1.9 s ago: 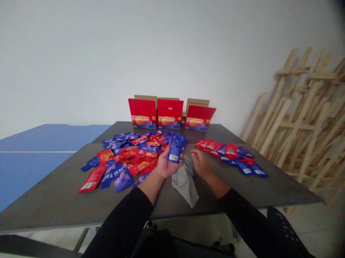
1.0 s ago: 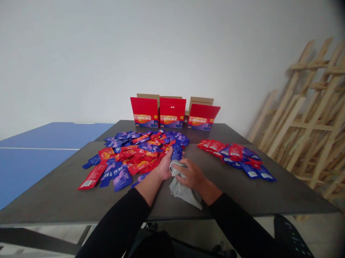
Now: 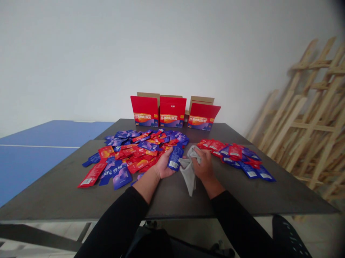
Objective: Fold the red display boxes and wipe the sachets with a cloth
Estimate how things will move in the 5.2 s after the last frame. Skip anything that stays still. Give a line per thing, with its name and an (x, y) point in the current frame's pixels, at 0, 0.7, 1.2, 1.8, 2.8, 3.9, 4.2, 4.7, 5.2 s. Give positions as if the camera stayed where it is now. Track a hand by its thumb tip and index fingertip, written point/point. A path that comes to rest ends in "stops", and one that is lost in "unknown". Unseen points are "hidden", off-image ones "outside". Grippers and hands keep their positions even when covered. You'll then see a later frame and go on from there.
grey cloth: (188, 169) (186, 171) (188, 167) (183, 181) (179, 184) (185, 182) stops
blue sachet: (176, 158) (178, 166) (175, 156) (177, 161) (178, 156) (179, 157) (196, 146) (227, 148) (225, 148)
left hand: (174, 148)/(183, 154) (185, 157)/(187, 165) (175, 151)/(180, 150) (177, 149)/(185, 154) (174, 146)/(184, 159) (178, 148)/(183, 149) (193, 175)/(188, 151) (193, 178)/(195, 161) (193, 178)/(197, 168)
right hand: (194, 157)/(193, 149) (189, 158)/(189, 150) (196, 153)/(197, 147) (182, 170)/(176, 164) (178, 172)/(172, 166) (184, 160)/(184, 160) (199, 151)/(198, 154) (226, 147)/(229, 150) (209, 142)/(213, 144)

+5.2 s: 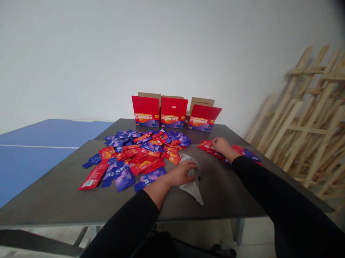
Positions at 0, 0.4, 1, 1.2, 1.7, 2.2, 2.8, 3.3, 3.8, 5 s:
grey cloth: (192, 183) (192, 183) (192, 183) (192, 183) (189, 182) (194, 166) (190, 175) (200, 162) (189, 177) (191, 177)
blue sachet: hidden (184, 143) (191, 142) (192, 145) (177, 156) (174, 155) (181, 169) (182, 165) (177, 164) (178, 152)
left hand: (197, 179)/(201, 169) (197, 180)/(201, 171) (197, 172)/(200, 166) (186, 152)/(189, 157) (173, 147)/(176, 143) (170, 145)/(179, 148) (184, 154)/(193, 162) (184, 157)/(190, 157) (180, 152)/(189, 154) (180, 152)/(182, 151)
right hand: (211, 144)/(215, 146) (184, 142)/(184, 145) (195, 138)/(193, 141) (196, 145)/(201, 149) (189, 162)/(189, 161) (199, 162)/(197, 153) (190, 166)/(186, 158) (204, 157)/(204, 150) (191, 170)/(184, 163) (192, 169)/(188, 163)

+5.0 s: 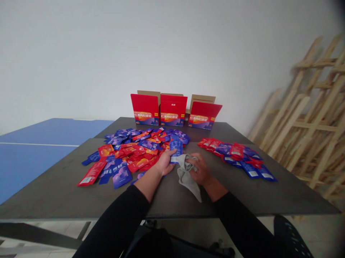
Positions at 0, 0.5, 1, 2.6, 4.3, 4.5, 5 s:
blue sachet: (176, 150) (179, 162) (176, 157) (194, 148) (224, 147) stops
blue sachet: hidden hidden hidden hidden (187, 143) (189, 144) (171, 152)
left hand: (178, 150)/(180, 149) (183, 154)/(186, 154) (177, 148)/(184, 153) (187, 156)/(189, 153) (194, 168)/(196, 162) (185, 153)/(190, 154) (163, 144)/(172, 142)
right hand: (189, 167)/(185, 161) (192, 163)/(187, 156) (194, 162)/(191, 153) (200, 151)/(200, 154) (192, 138)/(192, 141) (195, 146)/(198, 151) (184, 161)/(185, 157)

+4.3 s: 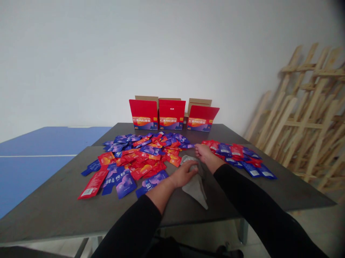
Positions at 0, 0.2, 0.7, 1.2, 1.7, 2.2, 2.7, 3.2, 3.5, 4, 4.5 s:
grey cloth: (194, 184) (194, 184) (190, 185) (195, 172) (189, 180) (197, 171) (191, 182) (198, 172) (188, 184) (191, 181) (193, 184)
blue sachet: (189, 146) (192, 147) (174, 157) (174, 158) (182, 170) (184, 167) (178, 164) (182, 167) (176, 161) (181, 172) (176, 161)
left hand: (198, 171)/(200, 165) (188, 156)/(193, 157) (166, 149)/(174, 146) (167, 146)/(178, 146) (182, 153)/(195, 160) (186, 158)/(192, 158) (180, 152)/(188, 153) (183, 157)/(189, 160) (174, 149)/(183, 158) (180, 152)/(192, 167) (174, 148)/(185, 151)
right hand: (194, 142)/(193, 144) (197, 149)/(201, 154) (187, 165)/(188, 160) (197, 163)/(196, 152) (190, 169)/(181, 164) (201, 158)/(198, 150) (190, 171)/(182, 166) (200, 160)/(195, 152) (188, 174)/(180, 169) (190, 166)/(185, 158) (190, 163)/(189, 158)

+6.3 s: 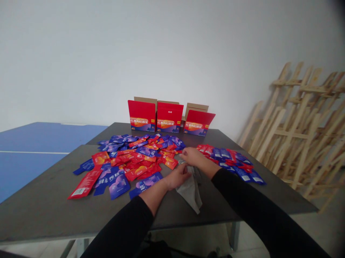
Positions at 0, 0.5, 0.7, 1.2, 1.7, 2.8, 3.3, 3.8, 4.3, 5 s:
grey cloth: (190, 188) (190, 188) (190, 188) (188, 188) (190, 183) (188, 181) (184, 189) (189, 181) (187, 177) (188, 189)
red sachet: (169, 155) (173, 153) (180, 149) (174, 158) (172, 160) (175, 167) (177, 171) (179, 175) (172, 161) (181, 164)
left hand: (192, 175)/(191, 170) (191, 175)/(192, 170) (181, 158)/(185, 160) (172, 153)/(177, 152) (168, 151)/(178, 154) (176, 155)/(183, 161) (177, 157)/(187, 169) (185, 169)/(190, 169) (173, 157)/(176, 155) (182, 160)/(184, 160)
right hand: (181, 157)/(185, 156) (171, 156)/(174, 156) (180, 152)/(181, 156) (183, 166)/(186, 159) (191, 169)/(191, 161) (189, 167)/(188, 161) (180, 175)/(177, 169) (192, 161)/(192, 158) (194, 160)/(195, 157) (186, 171)/(181, 167)

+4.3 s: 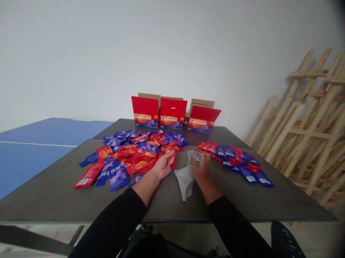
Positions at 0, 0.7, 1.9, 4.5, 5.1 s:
grey cloth: (187, 174) (186, 186) (181, 188) (184, 179) (184, 179)
red sachet: (172, 158) (180, 161) hidden hidden hidden
left hand: (173, 153)/(176, 151) (182, 157)/(184, 157) unknown
right hand: (194, 157)/(195, 154) (185, 168)/(181, 163) (180, 169)/(179, 163) (230, 148)/(231, 149) (181, 150)/(180, 151)

